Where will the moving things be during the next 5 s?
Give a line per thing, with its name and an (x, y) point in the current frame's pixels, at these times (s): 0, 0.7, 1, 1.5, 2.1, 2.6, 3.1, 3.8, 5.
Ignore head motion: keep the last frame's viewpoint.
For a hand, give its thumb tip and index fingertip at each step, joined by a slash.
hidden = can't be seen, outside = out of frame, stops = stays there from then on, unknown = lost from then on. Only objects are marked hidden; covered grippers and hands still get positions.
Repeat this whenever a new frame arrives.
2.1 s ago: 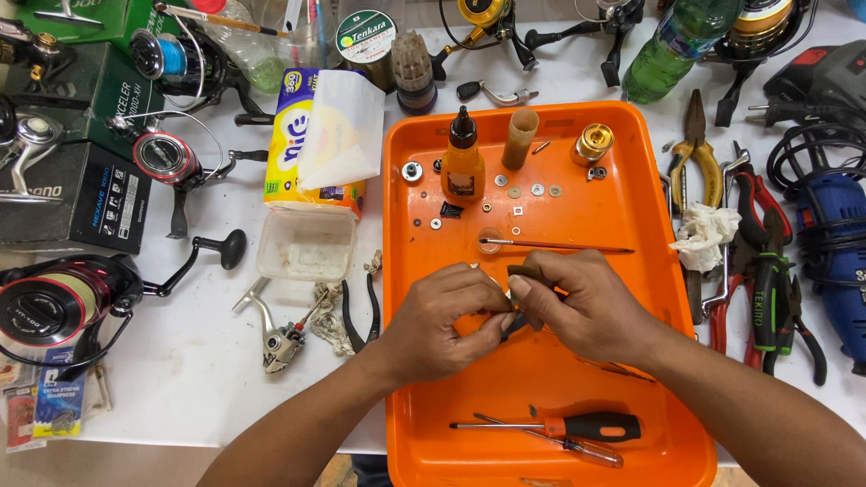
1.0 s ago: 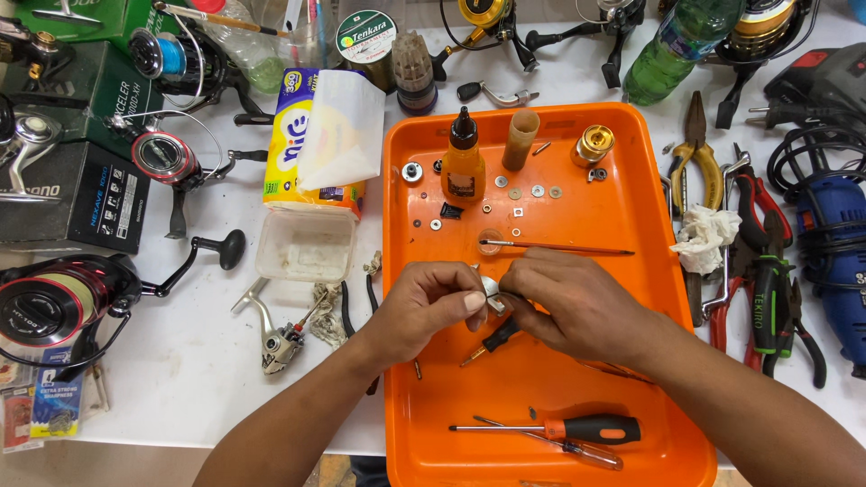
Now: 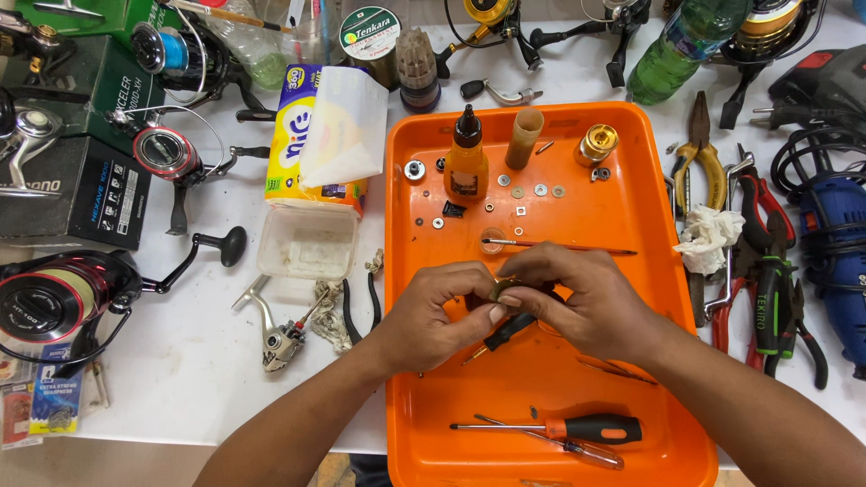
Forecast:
small dark piece of sandpaper: (505, 285) (513, 284) (536, 269) (514, 278) (517, 281) (512, 278) (525, 296) (517, 282) (521, 314)
left hand: (503, 307)/(500, 315) (506, 303)/(504, 311) (496, 296)/(497, 303) (503, 288)/(510, 299) (509, 296)/(511, 301) (491, 285)/(494, 295) (503, 295)/(504, 298) (502, 306)/(503, 314) (506, 314)/(508, 322)
right hand: (511, 289)/(500, 268) (514, 273)/(502, 265) (539, 249)/(527, 243) (511, 279)/(507, 271) (514, 275)/(508, 274) (524, 256)/(497, 259) (520, 274)/(513, 301) (508, 282)/(516, 311) (515, 293)/(506, 324)

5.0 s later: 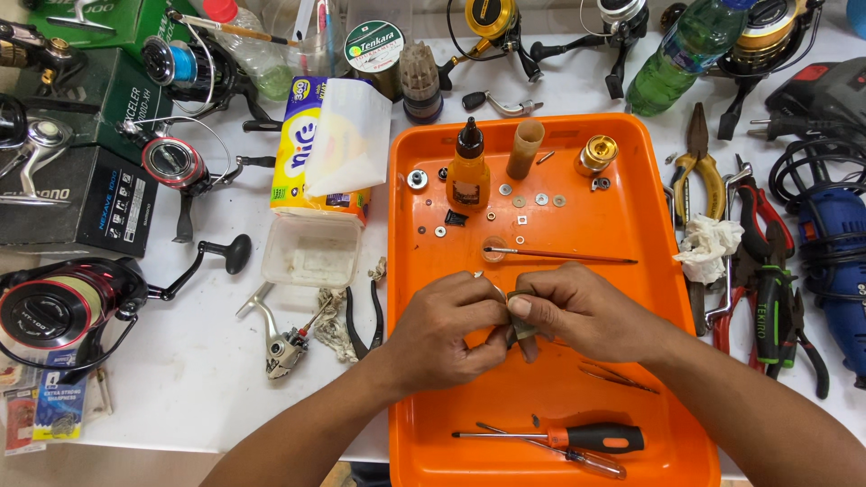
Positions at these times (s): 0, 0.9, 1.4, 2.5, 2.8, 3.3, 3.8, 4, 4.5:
small dark piece of sandpaper: (522, 322) (518, 319) (513, 294) (511, 321) (511, 321) (527, 290) (517, 318) (519, 309) (515, 299)
left hand: (508, 323)/(509, 330) (502, 319)/(506, 326) (507, 324)/(501, 329) (503, 324)/(492, 334) (501, 323)/(496, 333) (493, 300)/(493, 312) (498, 318)/(497, 328) (501, 323)/(495, 333) (489, 291)/(490, 303)
right hand: (517, 301)/(508, 332) (509, 304)/(499, 322) (509, 295)/(515, 305) (508, 306)/(494, 327) (510, 305)/(489, 324) (527, 269)/(498, 259) (510, 298)/(493, 312) (511, 301)/(504, 318) (515, 284)/(496, 283)

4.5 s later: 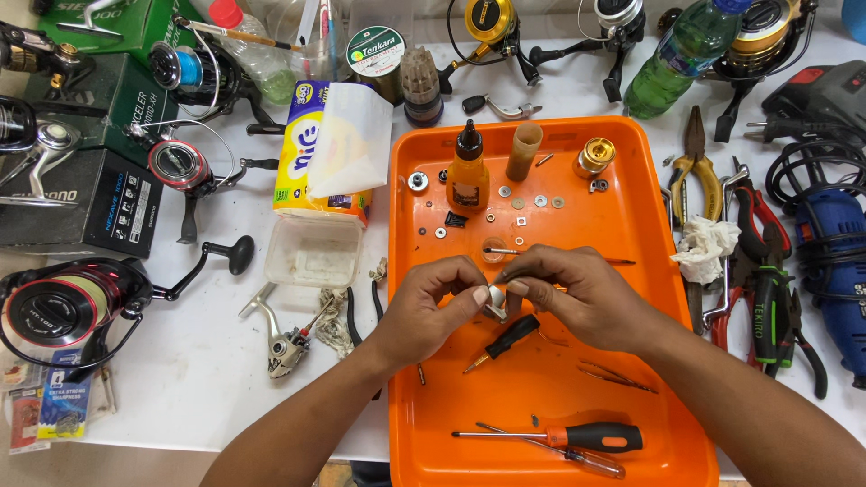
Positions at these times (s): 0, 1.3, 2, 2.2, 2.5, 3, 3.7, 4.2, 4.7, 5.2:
left hand: (488, 290)/(489, 302) (504, 305)/(507, 312) (505, 306)/(512, 311) (508, 309)/(514, 311) (504, 308)/(512, 308) (502, 299)/(508, 306) (490, 291)/(487, 311) (496, 292)/(495, 306) (495, 298)/(492, 305) (507, 305)/(496, 303)
right hand: (513, 283)/(494, 283) (512, 289)/(501, 286) (511, 290)/(509, 285) (517, 277)/(507, 281) (511, 284)/(501, 278) (513, 279)/(503, 279) (513, 281)/(504, 289) (513, 282)/(509, 294) (517, 293)/(512, 302) (515, 295)/(511, 306)

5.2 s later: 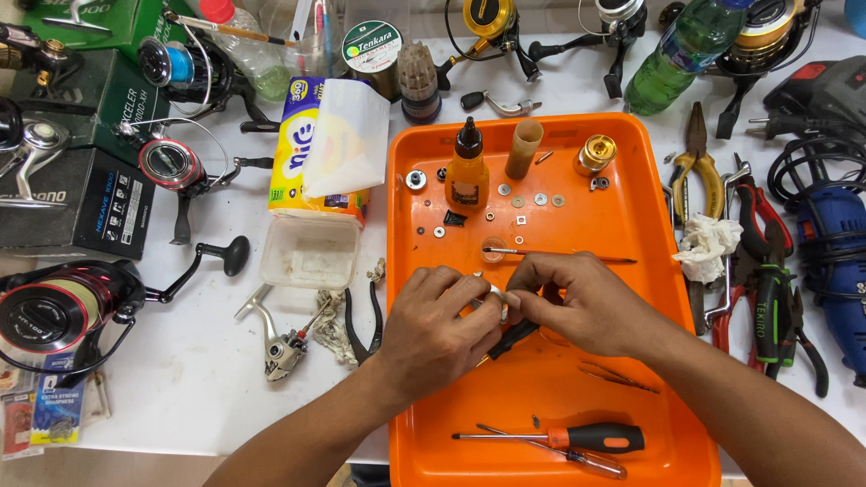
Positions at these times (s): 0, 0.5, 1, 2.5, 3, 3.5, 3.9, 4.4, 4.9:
small dark piece of sandpaper: (513, 306) (515, 305) (510, 300) (523, 278) (518, 293) (525, 289) (511, 297) stops
left hand: (509, 306)/(497, 304) (502, 301)/(491, 307) (499, 298)/(503, 310) (504, 301)/(504, 306) (494, 298)/(502, 300) (489, 288)/(493, 293) (505, 304)/(507, 309) (499, 304)/(499, 319) (504, 312)/(501, 323)
right hand: (516, 295)/(512, 306) (516, 284)/(505, 305) (507, 295)/(501, 296) (527, 258)/(508, 267) (518, 279)/(502, 270) (524, 280)/(523, 271) (516, 286)/(508, 284) (512, 283)/(493, 290) (510, 303)/(505, 274)

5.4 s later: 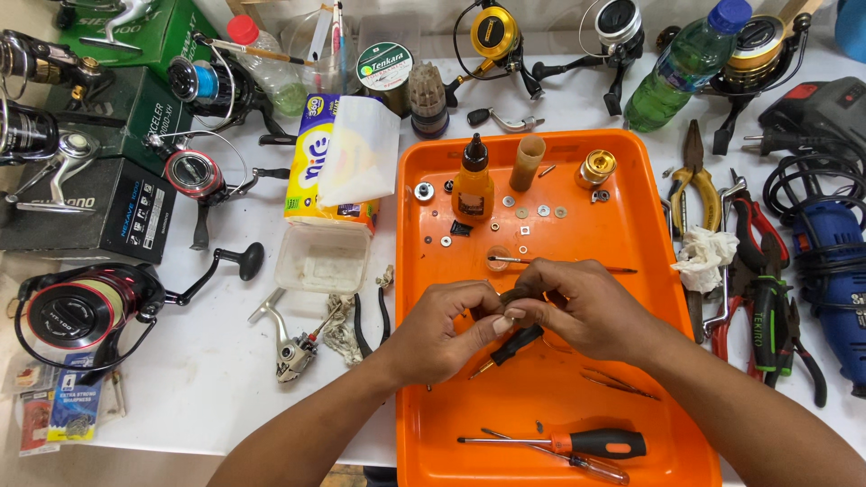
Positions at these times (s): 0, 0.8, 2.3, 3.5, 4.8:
small dark piece of sandpaper: (511, 302) (517, 306) (518, 301) (522, 290) (533, 278)
left hand: (510, 317)/(502, 330) (503, 311)/(500, 326) (505, 309)/(500, 325) (509, 306)/(509, 311) (488, 288)/(490, 298)
right hand: (518, 303)/(518, 304) (515, 300)/(502, 305) (514, 304)/(514, 286) (520, 295)/(503, 267) (533, 270)/(518, 255)

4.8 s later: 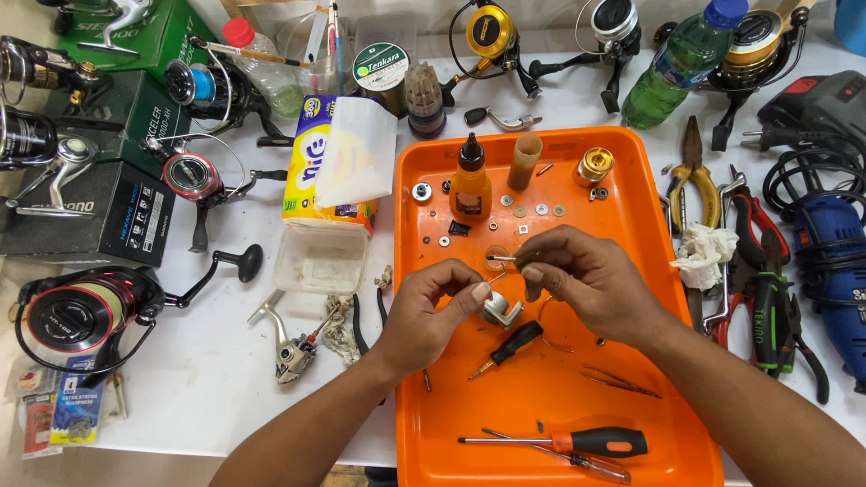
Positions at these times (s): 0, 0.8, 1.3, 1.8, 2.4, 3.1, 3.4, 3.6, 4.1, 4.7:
small dark piece of sandpaper: (530, 277) (515, 312) (518, 312) (523, 305) (518, 315) (516, 308) (517, 295) (518, 291) (518, 297) (515, 301)
left hand: (485, 288)/(487, 298) (503, 309)/(500, 326) (492, 305)/(483, 320) (482, 307)/(475, 320) (509, 325)/(495, 336) (497, 291)/(503, 292) (501, 307)/(501, 304) (520, 331)/(517, 329) (511, 322)/(515, 318) (515, 336)/(512, 326)
right hand: (530, 269)/(515, 255) (510, 301)/(507, 311) (512, 303)/(501, 293) (519, 291)/(504, 291) (508, 306)/(532, 314) (514, 301)/(509, 314) (517, 289)/(509, 305) (518, 287)/(517, 298) (519, 288)/(509, 285) (516, 297)/(509, 295)

